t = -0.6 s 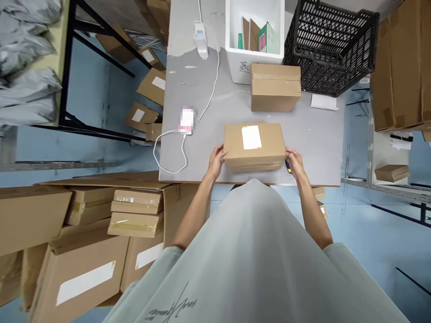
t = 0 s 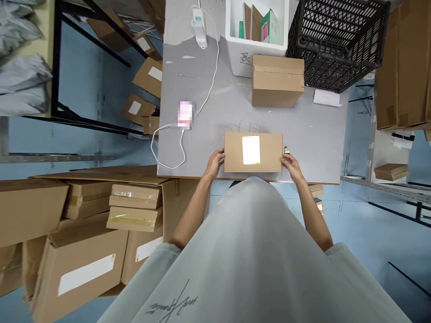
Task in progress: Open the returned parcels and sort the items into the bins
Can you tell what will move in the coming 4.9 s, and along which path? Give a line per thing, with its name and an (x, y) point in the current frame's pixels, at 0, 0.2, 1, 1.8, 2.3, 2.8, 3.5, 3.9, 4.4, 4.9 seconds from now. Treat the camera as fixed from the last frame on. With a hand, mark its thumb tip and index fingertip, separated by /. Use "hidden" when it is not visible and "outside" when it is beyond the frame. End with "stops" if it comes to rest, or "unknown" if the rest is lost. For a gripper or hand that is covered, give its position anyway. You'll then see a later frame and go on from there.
brown cardboard box with white labels: (253, 152) (253, 152) (255, 146) (256, 147) (255, 150) (248, 141) (251, 139) (255, 135) (243, 132) (258, 136)
left hand: (224, 155)/(226, 149) (224, 137)/(228, 141) (224, 149)/(226, 141) (225, 145)/(230, 142) (226, 154)/(230, 145) (228, 144)/(228, 134) (233, 151)/(230, 136) (228, 146)/(228, 143) (218, 146)/(219, 149) (231, 142)/(234, 134)
right hand: (280, 157)/(282, 155) (284, 138)/(278, 143) (283, 153)/(284, 151) (289, 145)/(282, 146) (281, 161)/(278, 157) (273, 160)/(271, 159) (276, 154)/(275, 153) (270, 154)/(274, 140) (239, 165)/(231, 147) (276, 145)/(285, 132)

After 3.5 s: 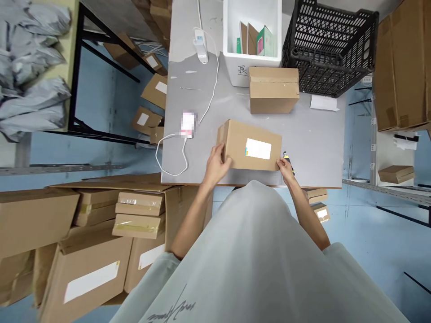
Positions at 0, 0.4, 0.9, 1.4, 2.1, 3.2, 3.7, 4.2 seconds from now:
brown cardboard box with white labels: (250, 145) (254, 141) (241, 139) (256, 142) (252, 146) (246, 150) (255, 146) (255, 146)
left hand: (232, 158)/(229, 143) (228, 153)/(228, 150) (219, 153)/(220, 156) (230, 149)/(234, 141) (226, 159)/(225, 153) unknown
right hand: (275, 159)/(275, 158) (268, 160)/(272, 146) (237, 171)/(229, 154) (274, 150)/(283, 138) (277, 167)/(279, 163) (265, 157)/(259, 154) (272, 152)/(268, 148) (274, 174)/(269, 165)

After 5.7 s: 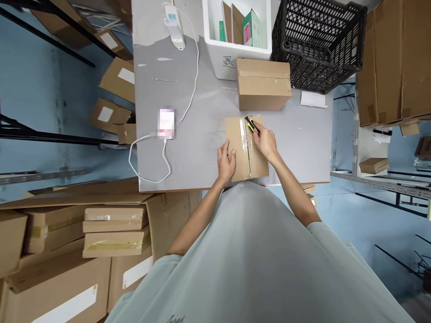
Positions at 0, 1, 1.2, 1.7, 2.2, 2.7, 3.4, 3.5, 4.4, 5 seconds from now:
brown cardboard box with white labels: (246, 149) (246, 148) (246, 148) (238, 149) (237, 148) (241, 144) stops
yellow and black utility knife: (253, 127) (257, 187) (278, 173) (275, 146) (280, 151) (278, 153) (277, 154) (277, 154) (278, 153) (278, 167)
left hand: (235, 151)/(229, 140) (233, 151)/(228, 140) (232, 151)/(228, 140) (245, 168)/(232, 156) (256, 170)/(252, 148) (261, 168)/(254, 146) stops
right hand: (251, 126)/(250, 121) (262, 196)/(258, 184) (274, 180)/(277, 171) (270, 147)/(270, 140) (278, 150)/(272, 146) (277, 154)/(271, 150) (276, 155)/(271, 151) (276, 156)/(271, 151) (276, 155)/(270, 149) (276, 169)/(270, 162)

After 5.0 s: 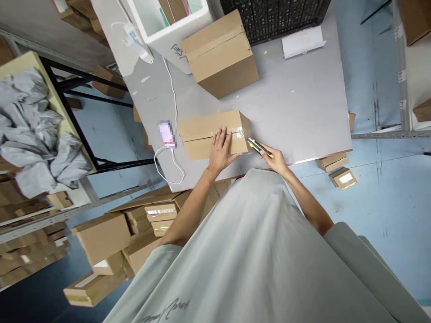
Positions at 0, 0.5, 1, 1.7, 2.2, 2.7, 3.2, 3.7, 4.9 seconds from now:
brown cardboard box with white labels: (214, 135) (221, 135) (215, 136) (219, 142) (223, 138) (222, 140) (222, 140) (224, 142) (215, 146)
yellow and black utility knife: (260, 149) (271, 142) (238, 122) (266, 133) (263, 134) (263, 132) (262, 130) (274, 150) (256, 144)
left hand: (243, 153)/(232, 131) (256, 134)/(234, 119) (205, 152)/(200, 154) (244, 147)/(250, 152) (246, 159)/(230, 125) (246, 157)/(229, 125) (245, 158)/(229, 125) (245, 161)/(234, 126) (201, 162)/(197, 161)
right hand: (259, 151)/(257, 145) (271, 145)/(272, 145) (232, 121)/(236, 126) (264, 132)/(264, 126) (261, 135)/(260, 128) (262, 133)/(261, 126) (260, 133)/(259, 125) (271, 151)/(269, 143) (251, 147)/(257, 149)

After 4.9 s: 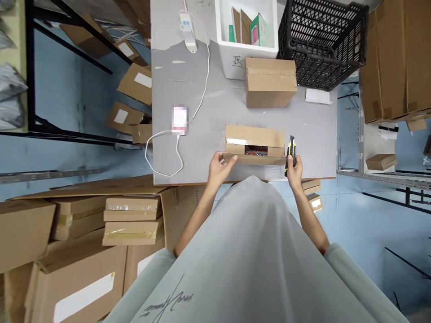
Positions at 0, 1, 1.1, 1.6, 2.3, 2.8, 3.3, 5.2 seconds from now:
brown cardboard box with white labels: (255, 146) hidden hidden (261, 134) (264, 134) (262, 131) (263, 135) (262, 139)
yellow and black utility knife: (291, 153) (293, 149) hidden hidden hidden hidden (302, 158) (302, 158)
bunch of plastic-wrapped notebooks: (256, 153) (256, 153) (256, 153) (256, 153) (256, 153) (256, 153) (256, 153) (258, 144)
right hand: (291, 155)/(287, 158) (294, 150)/(295, 148) (292, 143)/(293, 138) (271, 142)/(275, 130) (290, 138)/(290, 132) (276, 158)/(274, 142) (298, 149)/(292, 148) (262, 146)/(263, 140)

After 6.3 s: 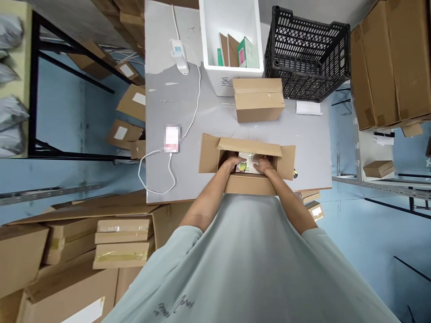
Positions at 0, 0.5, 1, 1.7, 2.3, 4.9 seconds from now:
brown cardboard box with white labels: (248, 163) (248, 163) (248, 163) (249, 153) (244, 146) (327, 156)
bunch of plastic-wrapped notebooks: (248, 163) (250, 165) (285, 148) (310, 156) (282, 154) (220, 165)
left hand: (254, 157)/(247, 159) (240, 172)/(236, 170) (246, 156)/(233, 133) (254, 173)/(264, 171) (267, 170)/(267, 166) (314, 128)/(313, 130)
right hand: (254, 164)/(258, 155) (259, 171)/(265, 146) (289, 160)/(287, 151) (316, 163)/(311, 156) (291, 158)/(283, 153) (335, 183)/(328, 183)

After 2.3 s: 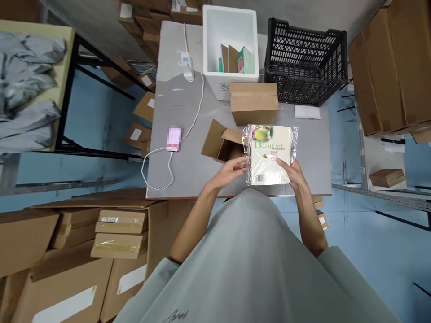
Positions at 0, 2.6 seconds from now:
brown cardboard box with white labels: (230, 145) (323, 160)
bunch of plastic-wrapped notebooks: (271, 155) (211, 164)
left hand: (251, 170)/(254, 166) (309, 131)/(309, 133)
right hand: (276, 159)/(272, 154) (332, 188)/(325, 189)

